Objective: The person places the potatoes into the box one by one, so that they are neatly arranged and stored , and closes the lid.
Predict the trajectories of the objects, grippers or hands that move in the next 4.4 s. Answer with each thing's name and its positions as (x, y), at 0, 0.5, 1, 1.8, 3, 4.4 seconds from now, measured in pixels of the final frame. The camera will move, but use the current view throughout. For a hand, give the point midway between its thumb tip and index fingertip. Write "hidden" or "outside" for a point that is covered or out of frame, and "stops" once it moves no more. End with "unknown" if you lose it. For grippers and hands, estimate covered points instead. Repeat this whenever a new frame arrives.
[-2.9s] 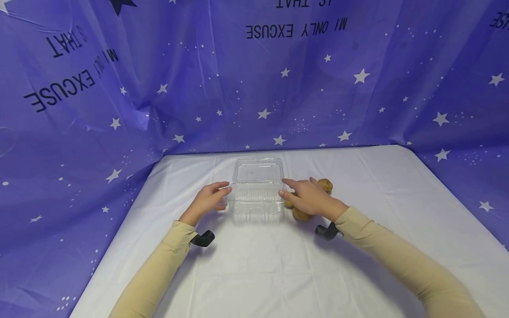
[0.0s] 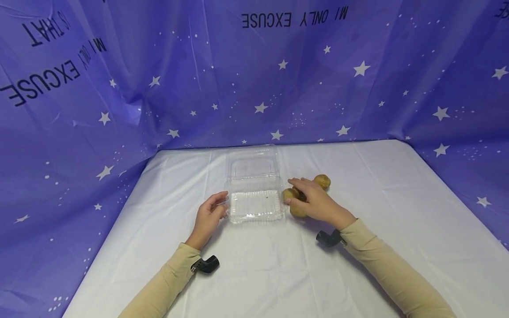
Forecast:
round brownish potato: (322, 182) (322, 182) (322, 182) (322, 183) (322, 181) (281, 173)
right hand: (288, 191) (310, 176) (319, 176) (319, 179) (319, 177) (277, 171)

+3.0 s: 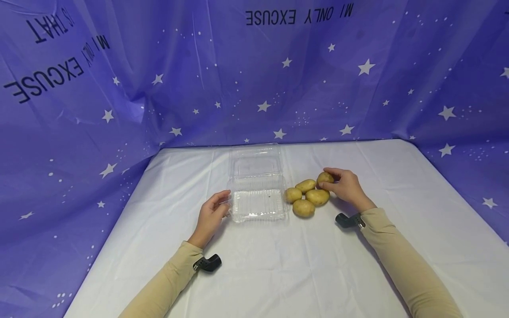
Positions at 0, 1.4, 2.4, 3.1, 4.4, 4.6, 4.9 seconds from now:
round brownish potato: (325, 180) (284, 172) (251, 187) (240, 200) (241, 206) stops
right hand: (323, 177) (280, 170) (245, 187) (233, 200) (235, 206) stops

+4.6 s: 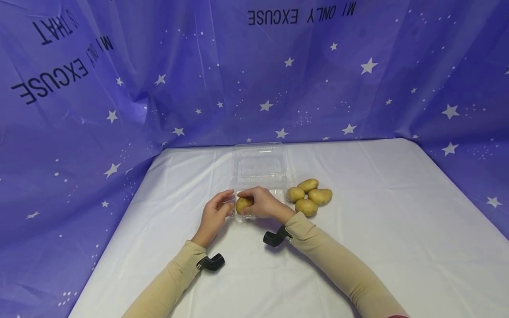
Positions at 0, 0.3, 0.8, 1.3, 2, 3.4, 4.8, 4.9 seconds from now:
right hand: (238, 205) (238, 204) (238, 205) (238, 206) (238, 206) (239, 198) (321, 184) (320, 186)

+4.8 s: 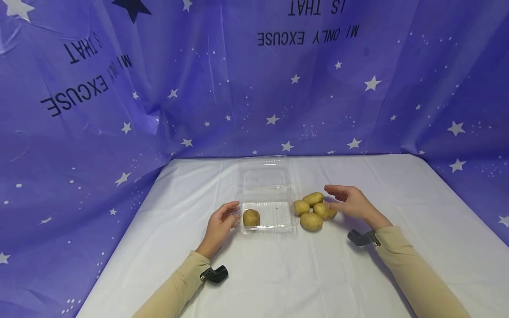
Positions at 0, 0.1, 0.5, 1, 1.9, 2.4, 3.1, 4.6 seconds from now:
large oblong yellow potato: (324, 210) (324, 210) (324, 210) (325, 210) (326, 209) (326, 208) (326, 203) (284, 193)
right hand: (326, 196) (325, 198) (322, 204) (323, 208) (326, 211) (327, 211) (325, 205) (281, 194)

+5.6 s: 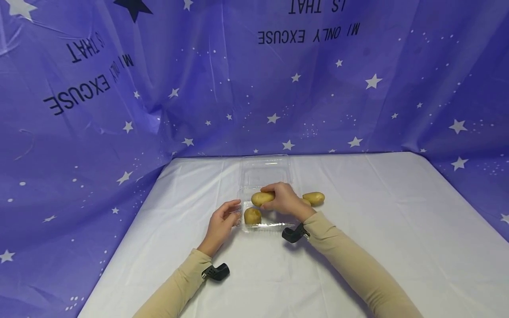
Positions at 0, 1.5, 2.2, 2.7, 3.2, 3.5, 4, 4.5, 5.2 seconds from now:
right hand: (260, 200) (269, 192) (320, 182) (322, 187) (316, 195) (313, 198) (313, 199) (314, 198) (314, 190)

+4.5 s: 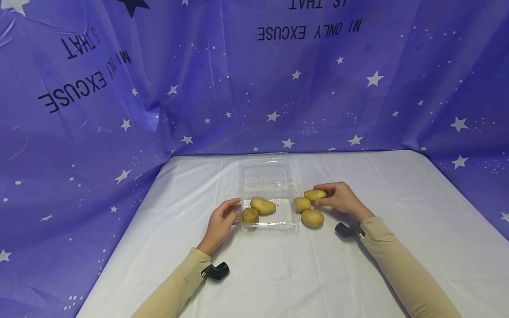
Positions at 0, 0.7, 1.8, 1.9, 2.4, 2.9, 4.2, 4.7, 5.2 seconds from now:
slim oblong yellow potato: (315, 195) (314, 188) (272, 200) (270, 202) (267, 209) (268, 211) (271, 216) stops
right hand: (314, 196) (315, 189) (270, 201) (268, 203) (265, 210) (267, 213) (268, 211) (281, 197) (309, 198)

